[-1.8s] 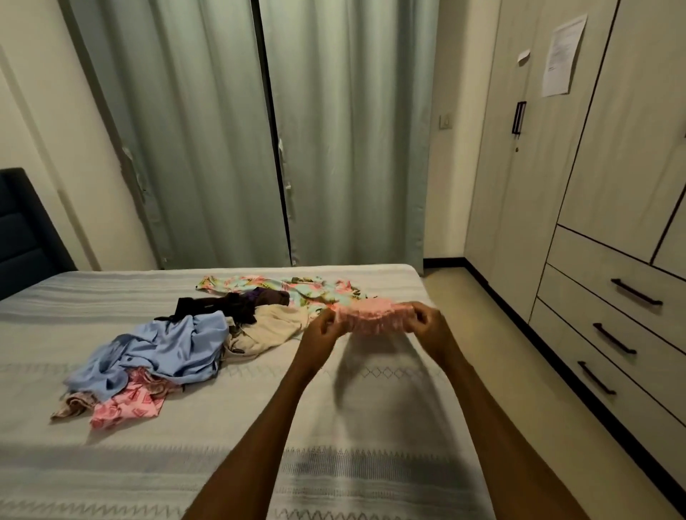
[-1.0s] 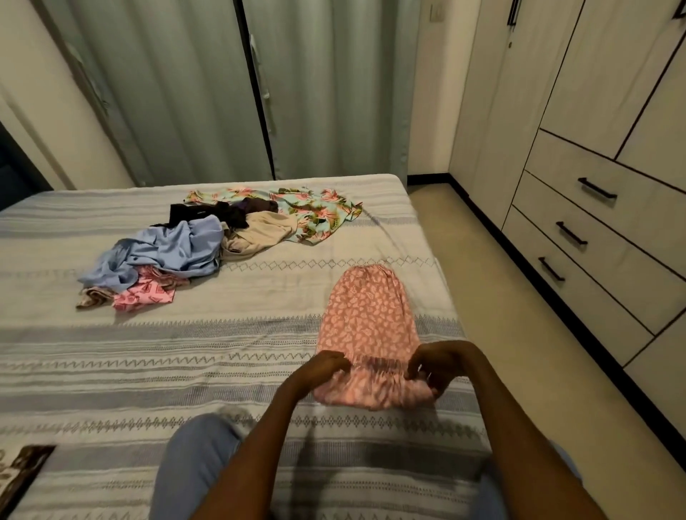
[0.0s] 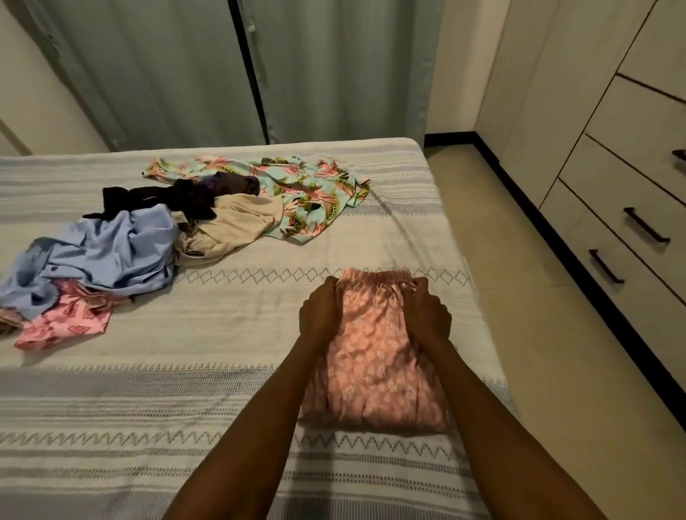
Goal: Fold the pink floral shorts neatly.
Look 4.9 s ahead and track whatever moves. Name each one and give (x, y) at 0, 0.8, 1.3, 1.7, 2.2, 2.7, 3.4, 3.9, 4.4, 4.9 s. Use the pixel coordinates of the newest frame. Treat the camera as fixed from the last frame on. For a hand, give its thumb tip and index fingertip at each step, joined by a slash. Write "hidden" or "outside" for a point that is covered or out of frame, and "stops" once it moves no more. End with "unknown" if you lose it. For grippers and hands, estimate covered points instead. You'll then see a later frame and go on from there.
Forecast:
pink floral shorts: (374, 354) (372, 348) (373, 351) (375, 360) (374, 388) (369, 405) (368, 375) (371, 369) (294, 394) (1, 480)
left hand: (340, 283)/(335, 290) (348, 370)/(342, 354) (318, 420)/(315, 404) (290, 441)/(286, 422) (303, 458)/(299, 439) (278, 409)/(292, 414) (303, 347)/(293, 338) (333, 410)/(346, 371) (234, 411)/(244, 412) outside
right hand: (406, 286)/(417, 287) (382, 374)/(401, 347) (429, 436)/(421, 406) (460, 451)/(450, 422) (452, 471)/(442, 451) (446, 399)/(436, 402) (430, 356)/(441, 335) (394, 416)/(395, 375) (326, 405)/(325, 391) outside

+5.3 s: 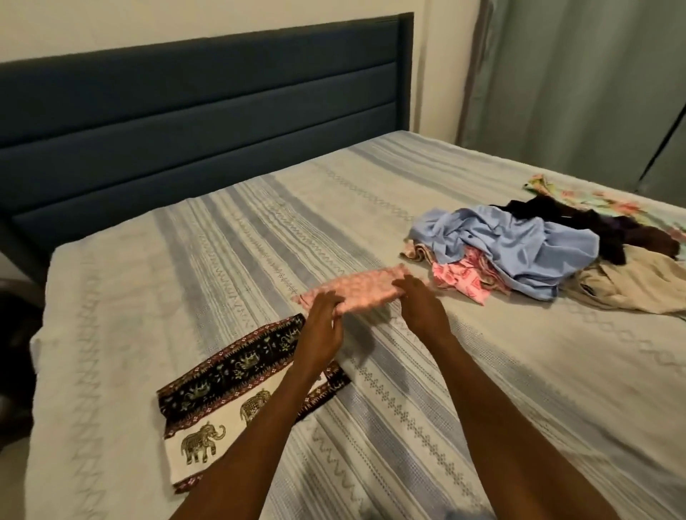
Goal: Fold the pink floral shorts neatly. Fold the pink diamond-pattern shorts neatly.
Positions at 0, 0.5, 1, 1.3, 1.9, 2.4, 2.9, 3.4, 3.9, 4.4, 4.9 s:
pink floral shorts: (359, 291) (359, 326) (370, 334) stops
pink diamond-pattern shorts: (463, 276) (463, 276) (463, 276) (463, 276) (508, 324) (606, 441) outside outside outside outside outside
left hand: (339, 316)/(343, 299) (389, 363)/(390, 351) (454, 358)/(429, 334) (451, 360)/(430, 335) (463, 365)/(439, 344) (633, 505)/(605, 491) outside outside outside outside outside
right hand: (407, 298)/(396, 282) (425, 346)/(427, 326) (480, 328)/(486, 303) (470, 303)/(464, 293) (551, 424)/(548, 412) outside outside outside outside outside outside

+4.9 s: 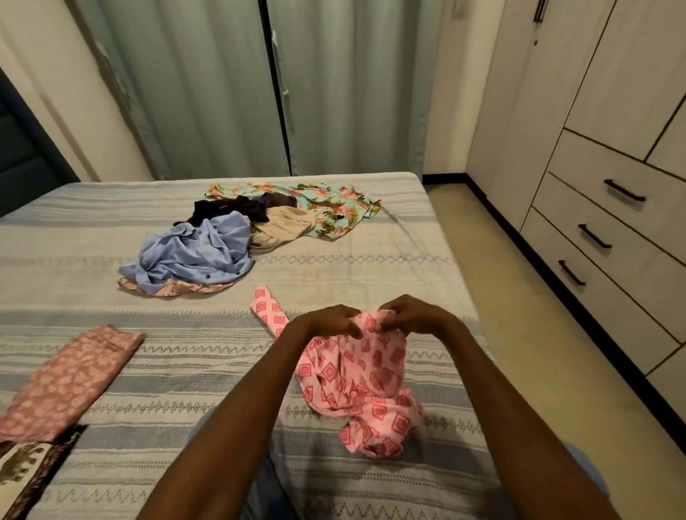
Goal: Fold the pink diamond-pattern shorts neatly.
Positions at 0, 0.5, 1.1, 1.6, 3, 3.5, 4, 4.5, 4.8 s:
pink diamond-pattern shorts: (359, 370) (371, 256) (369, 109) (372, 178) (376, 196) (361, 163) (354, 143) (369, 163) (365, 105)
left hand: (358, 336)/(363, 331) (335, 197)/(323, 203) outside (309, 54)/(310, 63) (349, 56)/(335, 28) outside outside (327, 58)/(327, 70) (336, 74)/(337, 83)
right hand: (379, 331)/(375, 328) (444, 160)/(443, 176) outside (434, 39)/(405, 31) (429, 23)/(418, 26) outside outside (393, 44)/(388, 48) (400, 59)/(393, 60)

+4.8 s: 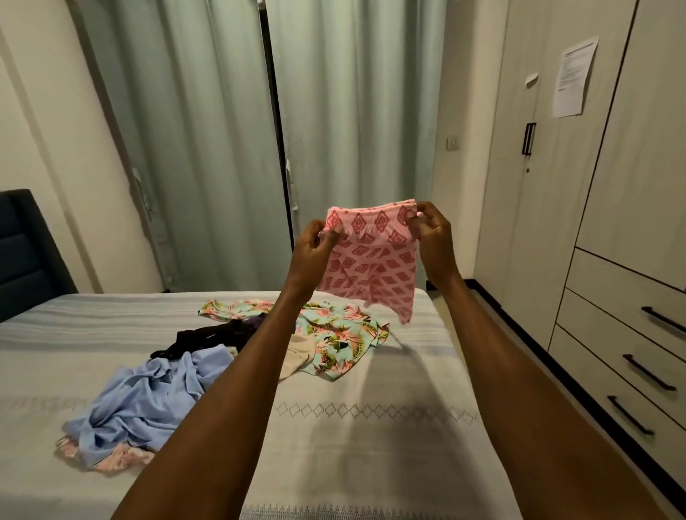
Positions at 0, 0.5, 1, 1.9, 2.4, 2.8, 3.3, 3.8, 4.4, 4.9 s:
pink diamond-pattern shorts: (370, 259) (407, 447) outside outside outside outside outside outside outside outside
left hand: (336, 229)/(337, 236) (372, 485)/(376, 494) outside outside (379, 452)/(373, 441) (382, 424)/(364, 429) (381, 422)/(369, 424) (368, 483)/(354, 493) outside outside
right hand: (409, 214)/(401, 214) (452, 467)/(448, 463) outside outside (447, 447)/(444, 442) (433, 419)/(443, 430) (450, 419)/(457, 423) (460, 494)/(472, 509) outside outside

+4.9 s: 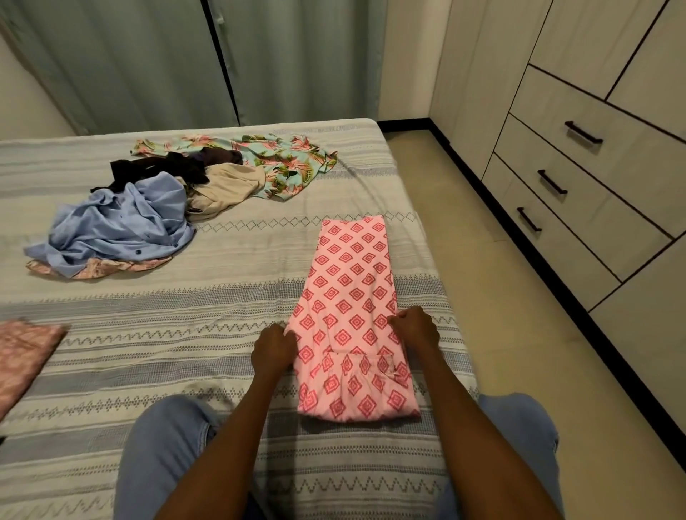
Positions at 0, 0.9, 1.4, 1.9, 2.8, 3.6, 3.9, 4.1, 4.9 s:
pink diamond-pattern shorts: (349, 319) (348, 319) (351, 321) (356, 323) (353, 325) (352, 329) (345, 333) (351, 328) (358, 321)
left hand: (291, 331)/(287, 338) (290, 330)/(280, 355) (304, 328)/(296, 337) (322, 350)/(328, 344) (305, 325)/(298, 335) (286, 344)/(277, 359) (293, 342)/(282, 349) (316, 348)/(306, 347) (319, 364)/(319, 364)
right hand: (388, 317)/(396, 324) (386, 315)/(390, 317) (338, 358)/(356, 358) (378, 381)/(374, 372) (384, 368)/(370, 368) (311, 313)/(285, 305) (310, 300)/(303, 294) (322, 291)/(321, 282) (350, 348)/(369, 353)

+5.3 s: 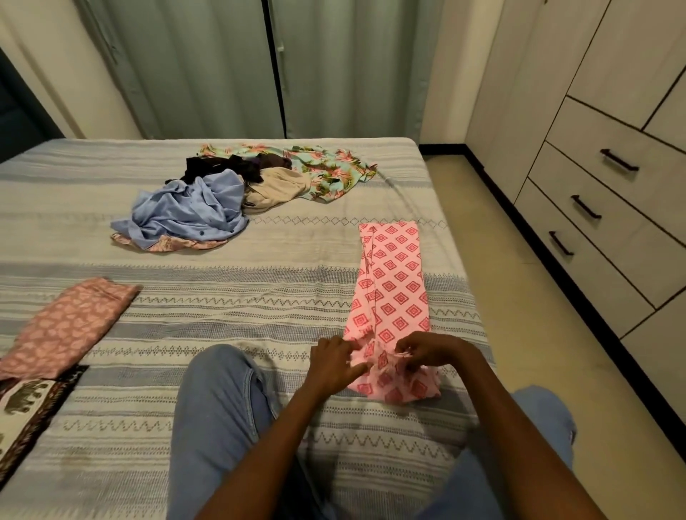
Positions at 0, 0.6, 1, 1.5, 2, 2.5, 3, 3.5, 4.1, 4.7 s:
pink diamond-pattern shorts: (390, 309) (392, 300) (390, 278) (389, 267) (389, 267) (390, 253) (389, 252) (388, 256) (390, 256) (391, 297)
left hand: (372, 364)/(357, 350) (366, 323)/(359, 325) (366, 251)/(366, 255) (367, 215)/(366, 219) (369, 226)/(359, 222) (364, 274)/(355, 284) (354, 281)/(355, 287) (341, 292)/(347, 301) (361, 298)/(367, 278) (349, 294)/(357, 291)
right hand: (406, 369)/(398, 363) (413, 321)/(411, 317) (410, 246)/(410, 249) (408, 216)/(410, 219) (406, 227)/(417, 222) (407, 285)/(417, 277) (419, 305)/(413, 291) (418, 309)/(417, 296) (422, 310)/(417, 294) (429, 304)/(425, 305)

